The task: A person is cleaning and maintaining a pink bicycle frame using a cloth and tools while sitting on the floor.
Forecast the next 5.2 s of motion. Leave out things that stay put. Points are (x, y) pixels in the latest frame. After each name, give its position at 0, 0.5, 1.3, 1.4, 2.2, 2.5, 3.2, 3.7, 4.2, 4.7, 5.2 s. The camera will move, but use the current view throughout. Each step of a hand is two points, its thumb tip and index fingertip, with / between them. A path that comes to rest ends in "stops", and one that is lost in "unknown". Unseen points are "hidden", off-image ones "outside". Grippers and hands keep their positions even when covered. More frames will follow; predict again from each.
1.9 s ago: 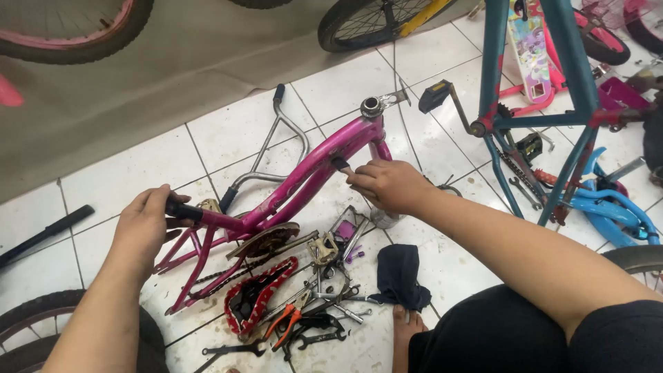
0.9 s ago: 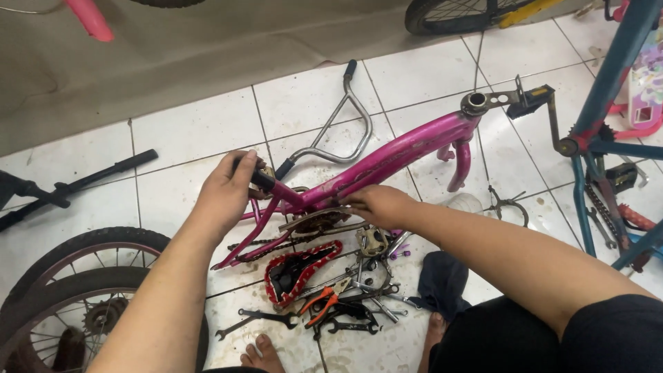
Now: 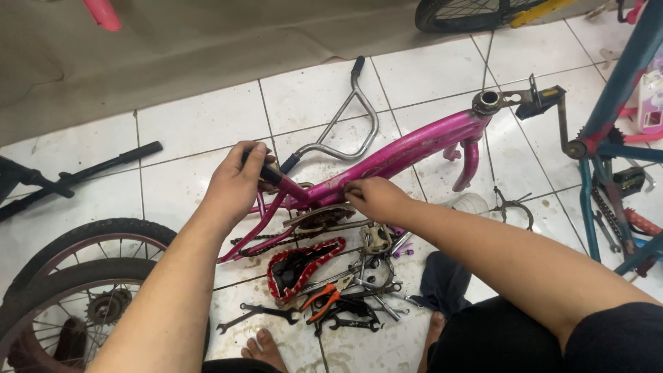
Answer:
pink bicycle frame: (354, 175) (350, 176) (351, 176) (351, 176) (352, 177) (352, 177) (352, 176) (352, 176) (350, 177) (345, 175) (331, 184)
wooden-handled paintbrush: (354, 191) (360, 182) (360, 191) (366, 182) (376, 176) (369, 176) (375, 181) (376, 190) (356, 183) (330, 191) (290, 226)
left hand: (263, 145)/(269, 151) (261, 147)/(268, 151) (261, 145)/(269, 151) (261, 146)/(269, 152) (261, 145)/(270, 153) (260, 146)/(269, 153) (261, 145)/(270, 152) (260, 145)/(269, 151) (262, 144)/(270, 151) (255, 140)/(264, 141) (241, 153)/(254, 140)
right hand: (349, 197)/(348, 194) (356, 192)/(358, 187) (359, 197)/(358, 194) (362, 189)/(366, 187) (368, 183)/(374, 182) (369, 185)/(377, 184) (372, 187)/(370, 185) (373, 192)/(365, 187) (344, 188)/(349, 186) (330, 210)/(333, 201) (286, 243)/(293, 230)

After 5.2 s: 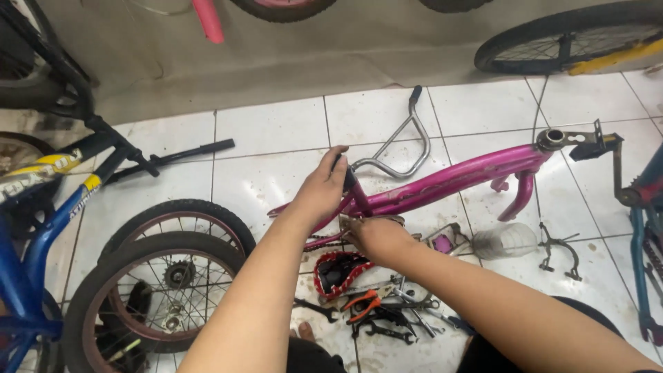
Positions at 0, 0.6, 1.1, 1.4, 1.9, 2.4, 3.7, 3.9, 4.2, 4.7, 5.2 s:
wooden-handled paintbrush: (353, 228) (358, 210) (383, 181) (397, 185) (390, 176) (403, 153) (364, 202) (363, 199) (375, 187) (394, 186) (388, 182)
left hand: (340, 157)/(344, 149) (331, 174)/(327, 184) (341, 186)/(330, 163) (339, 204)/(329, 184) (331, 213)/(322, 198) (334, 211)/(325, 196) (333, 214)/(326, 197) (335, 214)/(327, 197) (334, 216)/(324, 198) (333, 217)/(323, 200) (337, 216)/(325, 192)
right hand: (350, 243)/(354, 232) (356, 214)/(361, 214) (379, 186)/(379, 184) (397, 179)/(399, 181) (397, 171)/(393, 172) (420, 147)/(410, 149) (358, 209)/(358, 203) (364, 205)/(364, 201) (375, 191)/(374, 188) (391, 182)/(393, 184) (382, 178)/(386, 181)

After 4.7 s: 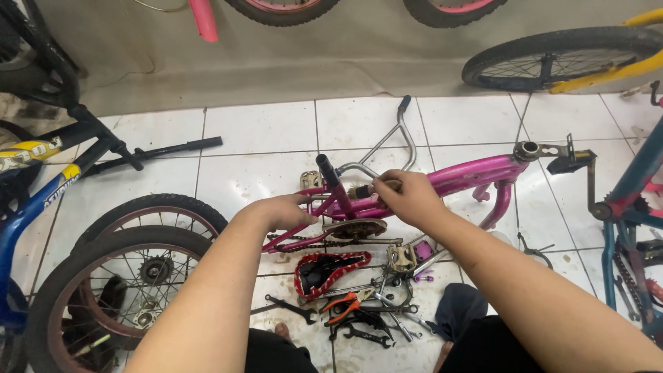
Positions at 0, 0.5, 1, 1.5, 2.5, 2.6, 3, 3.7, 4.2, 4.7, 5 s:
wooden-handled paintbrush: (375, 189) (370, 184) (376, 190) (374, 193) (351, 212) (349, 214) (375, 192) (464, 166) (506, 167) (502, 174) (528, 162)
left hand: (315, 218)/(306, 200) (319, 216)/(309, 193) (319, 210)/(304, 172) (327, 201)/(312, 162) (325, 167)/(317, 158) (325, 166)/(316, 158) (326, 164)/(315, 157) (324, 160)/(318, 157) (326, 152)/(332, 156) (329, 160)/(338, 138) (325, 162)/(342, 150)
right hand: (372, 184)/(375, 187) (364, 180)/(368, 184) (373, 186)/(375, 189) (370, 200)/(370, 195) (348, 221)/(348, 216) (347, 223)/(348, 218) (367, 203)/(370, 200) (456, 171)/(456, 167) (500, 169)/(495, 165) (503, 168)/(495, 169) (535, 151)/(525, 153)

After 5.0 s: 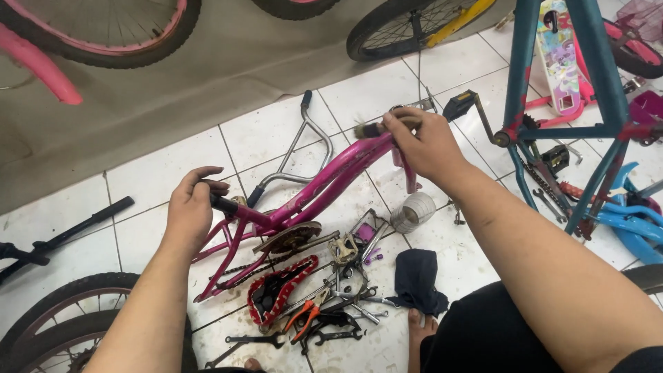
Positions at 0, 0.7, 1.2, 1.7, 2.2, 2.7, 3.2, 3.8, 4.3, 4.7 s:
wooden-handled paintbrush: (386, 126) (410, 124) (423, 113) (425, 97) (410, 115) (427, 100) (412, 103) (411, 100) (413, 98) (414, 90)
left hand: (204, 191)/(221, 172) (210, 178)/(220, 174) (212, 180)/(220, 176) (212, 180)/(220, 176) (213, 180)/(220, 175) (213, 181)/(221, 176) stops
right hand: (383, 115)/(384, 118) (408, 119)/(411, 118) (420, 104)/(421, 104) (425, 84)/(423, 91) (403, 112)/(404, 110) (421, 90)/(424, 94) (403, 99)/(404, 98) (405, 89)/(410, 94) (406, 80)/(419, 91) (402, 91)/(416, 77)

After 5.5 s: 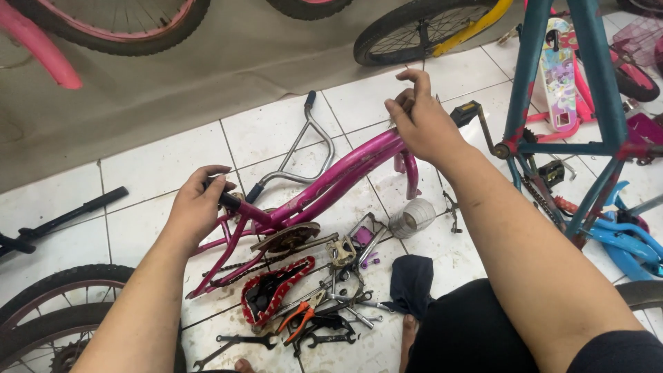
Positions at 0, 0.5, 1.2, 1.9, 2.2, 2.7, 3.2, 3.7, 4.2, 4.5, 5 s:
wooden-handled paintbrush: (408, 105) (425, 99) (425, 100) (417, 100) (425, 96) (445, 88) (428, 90) (433, 95) (447, 89) (454, 100) (464, 103)
right hand: (391, 104)/(398, 82) (423, 85)/(431, 64) (422, 86)/(429, 71) (409, 90)/(415, 75) (422, 81)/(432, 63) (450, 68)/(460, 65) (411, 85)/(421, 79) (419, 86)/(426, 77) (445, 71)/(457, 68) (461, 75)/(474, 74) (459, 85)/(468, 89)

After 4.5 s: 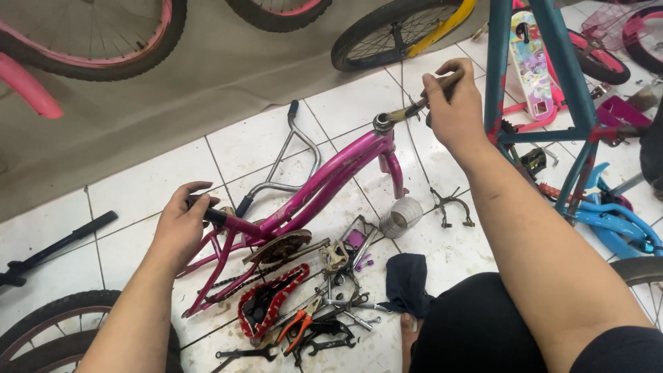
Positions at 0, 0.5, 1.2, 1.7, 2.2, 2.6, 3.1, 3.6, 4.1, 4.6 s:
wooden-handled paintbrush: (425, 100) (435, 103) (424, 109) (418, 114) (419, 119) (425, 121) (407, 139) (403, 157) (398, 161) (383, 167)
right hand: (429, 76)/(441, 74) (428, 86)/(438, 89) (411, 104)/(416, 95) (418, 110)/(416, 105) (416, 115)/(416, 110) (425, 117)/(423, 113) (402, 144)/(401, 138) (397, 165)/(395, 158) (393, 169)/(391, 162) (378, 176)/(371, 172)

